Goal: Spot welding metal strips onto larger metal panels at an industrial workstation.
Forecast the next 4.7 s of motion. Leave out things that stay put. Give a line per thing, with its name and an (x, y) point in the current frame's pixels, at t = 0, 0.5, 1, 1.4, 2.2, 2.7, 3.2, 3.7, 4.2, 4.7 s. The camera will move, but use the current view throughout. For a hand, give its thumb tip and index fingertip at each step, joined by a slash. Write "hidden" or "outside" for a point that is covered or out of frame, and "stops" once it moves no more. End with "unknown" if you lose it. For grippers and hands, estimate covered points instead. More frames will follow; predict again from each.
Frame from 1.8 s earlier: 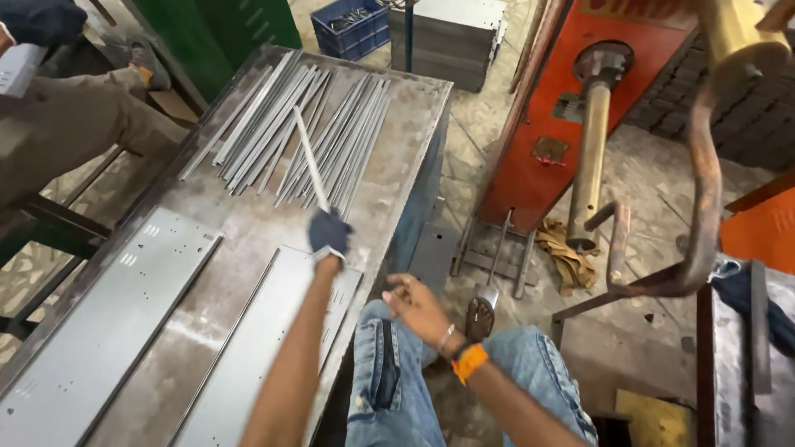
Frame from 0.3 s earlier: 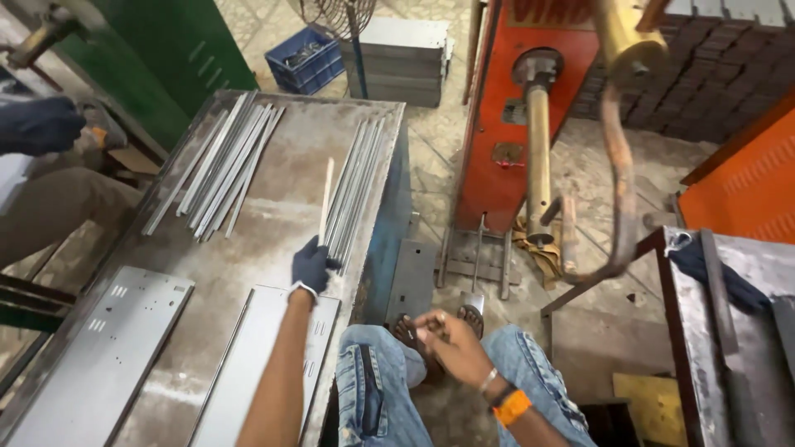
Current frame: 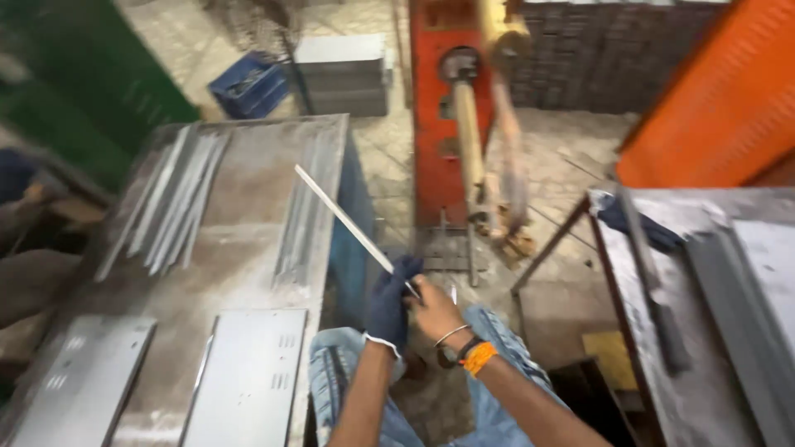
flat metal spacer strip: (364, 240) (719, 345) (768, 352) outside (587, 391) (512, 321) (684, 218) (495, 164) (524, 155) (523, 155)
perforated grey metal panel: (773, 292) (773, 292) (773, 292) outside (582, 292) (479, 231) (496, 232) (487, 230) (494, 222) (476, 211)
left hand: (400, 271)/(410, 261) (614, 331)/(622, 332) (627, 319)/(637, 327) (633, 331)/(645, 340) outside/(560, 446) (467, 354)/(471, 343) (447, 287)/(458, 280) (455, 298)/(461, 292) (329, 258)/(327, 257) (315, 270)/(311, 277)
right hand: (408, 300)/(411, 286) (697, 356)/(718, 357) (729, 361)/(768, 377) outside (601, 379)/(582, 364) (553, 302)/(540, 281) (735, 231)/(752, 225) (525, 167)/(544, 152) (560, 165)/(572, 166) (562, 170)/(570, 173)

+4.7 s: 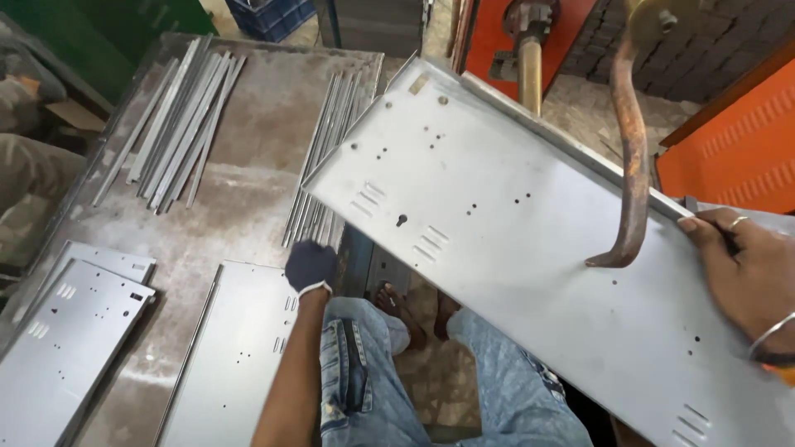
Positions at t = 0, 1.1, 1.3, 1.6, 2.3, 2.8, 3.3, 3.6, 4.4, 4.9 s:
flat metal spacer strip: (634, 184) (579, 186) (585, 188) (591, 199) (598, 201) (591, 189) (588, 192) (588, 253) (623, 270) (715, 288)
perforated grey metal panel: (571, 261) (569, 287) (587, 303) (579, 301) (581, 301) (575, 297) (568, 294) (572, 377) (609, 392) (700, 409)
thin metal strip: hidden (560, 253) (591, 204) (580, 208) (589, 206) (588, 197) (584, 199) (584, 262) (619, 278) (711, 296)
left hand: (326, 251)/(320, 257) (375, 238)/(370, 223) (443, 222)/(427, 210) (385, 192)/(382, 177) (385, 187)/(403, 155) (396, 179)/(398, 166) (393, 179)/(384, 174) (382, 233)/(381, 222) (419, 251)/(411, 238) (508, 259)/(496, 252)
right hand: (691, 221)/(694, 224) (642, 189)/(640, 182) (641, 200)/(634, 185) (642, 212)/(637, 191) (636, 212)/(635, 195) (748, 217)/(741, 194) (756, 217)/(757, 204) (787, 288)/(785, 278) (776, 298)/(790, 286) (760, 302)/(768, 296)

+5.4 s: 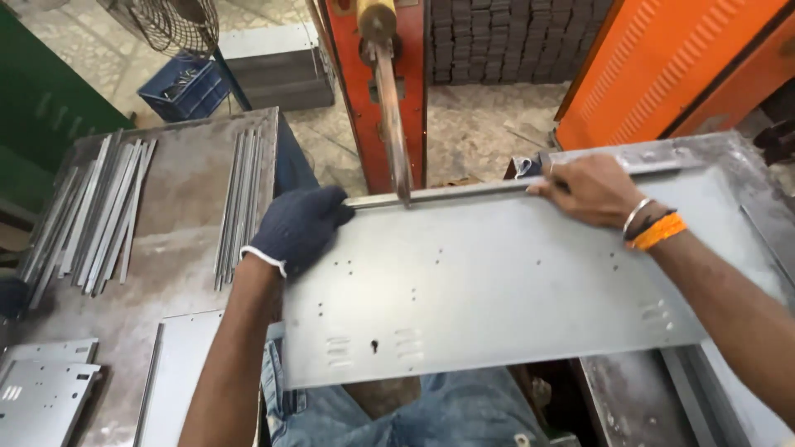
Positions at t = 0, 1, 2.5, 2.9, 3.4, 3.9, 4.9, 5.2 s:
flat metal spacer strip: (497, 186) (476, 174) (348, 201) (287, 227) (291, 231) (400, 309) (539, 293) (439, 312)
perforated grey metal panel: (515, 276) (490, 262) (354, 291) (255, 337) (264, 335) (383, 404) (366, 437) outside
thin metal strip: (497, 192) (476, 181) (372, 201) (289, 233) (294, 237) (402, 314) hidden hidden
left hand: (350, 208)/(342, 206) (296, 190)/(293, 215) (370, 205)/(360, 206) (290, 237)/(278, 236) (295, 240)/(284, 242) (400, 319)/(391, 318) (319, 366)/(308, 369) outside
right hand: (537, 181)/(559, 180) (510, 179)/(524, 165) (434, 194)/(452, 191) (440, 201)/(451, 198) (454, 197)/(445, 194) (464, 332)/(456, 287) (628, 314)/(645, 301) (505, 340)/(509, 329)

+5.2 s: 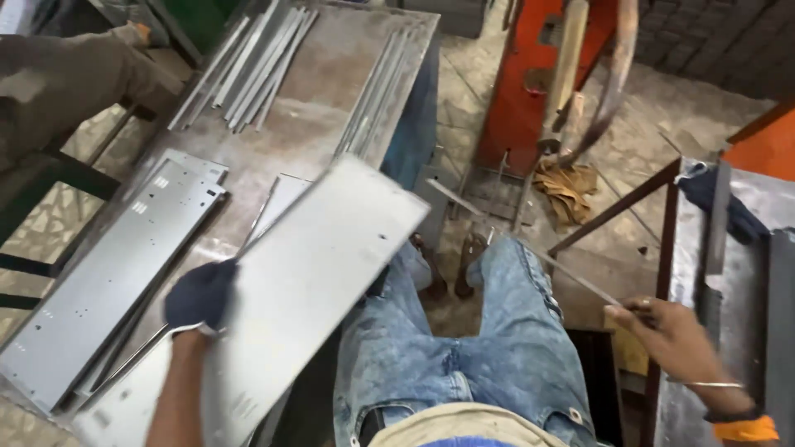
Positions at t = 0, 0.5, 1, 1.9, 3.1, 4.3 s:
flat metal spacer strip: (553, 263) (497, 276) outside outside outside (735, 61)
perforated grey metal panel: (273, 317) (313, 216) stops
perforated grey metal panel: outside outside outside outside (633, 130) (614, 111)
left hand: (235, 265)/(227, 270) (395, 237)/(407, 241) (713, 293)/(715, 292) (725, 299)/(743, 331) (563, 191)/(582, 176) (572, 186)/(582, 180)
right hand: (617, 317)/(622, 310) (523, 305)/(536, 298) (784, 353)/outside outside outside (731, 60)/(753, 58)

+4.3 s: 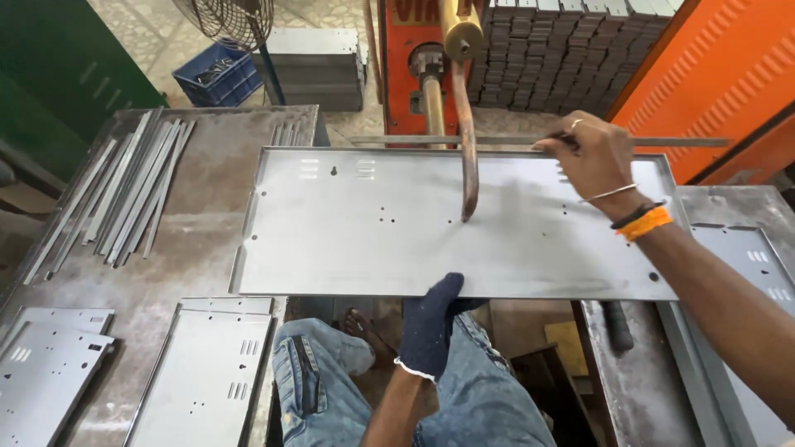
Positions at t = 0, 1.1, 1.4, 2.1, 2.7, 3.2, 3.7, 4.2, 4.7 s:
flat metal spacer strip: (540, 142) (531, 190) (466, 173) (490, 157) (481, 158) (437, 158) (437, 164) (440, 160) (440, 155)
thin metal strip: hidden hidden hidden hidden (258, 220) (196, 226) (284, 215) (430, 196) (436, 162)
left hand: (452, 280)/(461, 267) (438, 290)/(444, 272) (451, 285)/(455, 272) (282, 272)/(278, 270) (266, 293)/(267, 295) (160, 378)/(169, 364) unknown
right hand: (537, 142)/(552, 137) (533, 194)/(542, 188) (481, 179)/(493, 169) (494, 158)/(502, 154) (493, 162)/(494, 153) (465, 154)/(480, 154) (466, 154)/(469, 153) (466, 155)/(472, 160) (469, 158)/(467, 148)

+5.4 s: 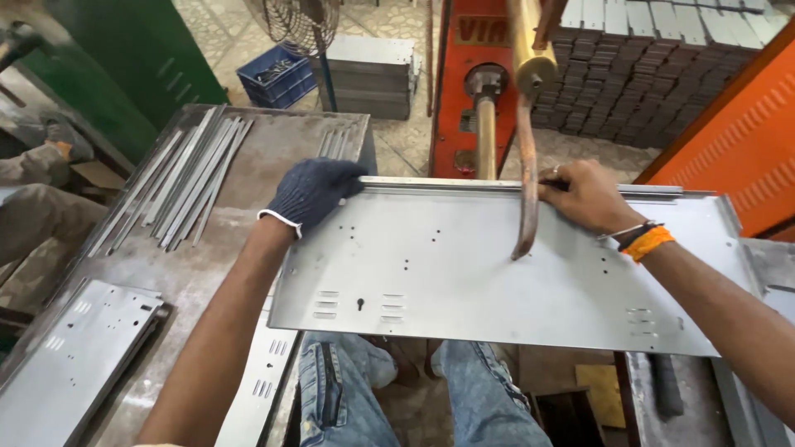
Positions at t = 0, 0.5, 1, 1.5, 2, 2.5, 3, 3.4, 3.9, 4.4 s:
flat metal spacer strip: (515, 185) (517, 182) (507, 185) (508, 237) (535, 250) (606, 254) (634, 254) (684, 265) (653, 250) (502, 229)
perforated grey metal panel: (509, 264) (504, 268) (503, 271) (502, 337) (531, 353) (594, 355) (623, 358) (673, 367) (635, 352) (475, 322)
thin metal strip: (512, 191) (515, 189) (505, 191) (506, 242) (533, 256) (604, 260) (632, 260) (682, 271) (651, 257) (500, 235)
left hand: (354, 185)/(361, 164) (351, 185)/(356, 179) (352, 189)/(351, 183) (340, 236)/(332, 233) (370, 241)/(366, 235) (428, 242)/(423, 239) (453, 242)/(437, 237) (480, 225)/(485, 224) (448, 211)/(451, 211) (348, 203)/(346, 185)
right hand: (538, 191)/(537, 181) (652, 196)/(652, 185) (662, 193)/(672, 196) (681, 248)/(690, 250) (636, 266)/(658, 261) (646, 264)/(661, 265) (661, 264)/(684, 264) (714, 276)/(725, 266) (685, 260)/(707, 258) (572, 242)/(580, 239)

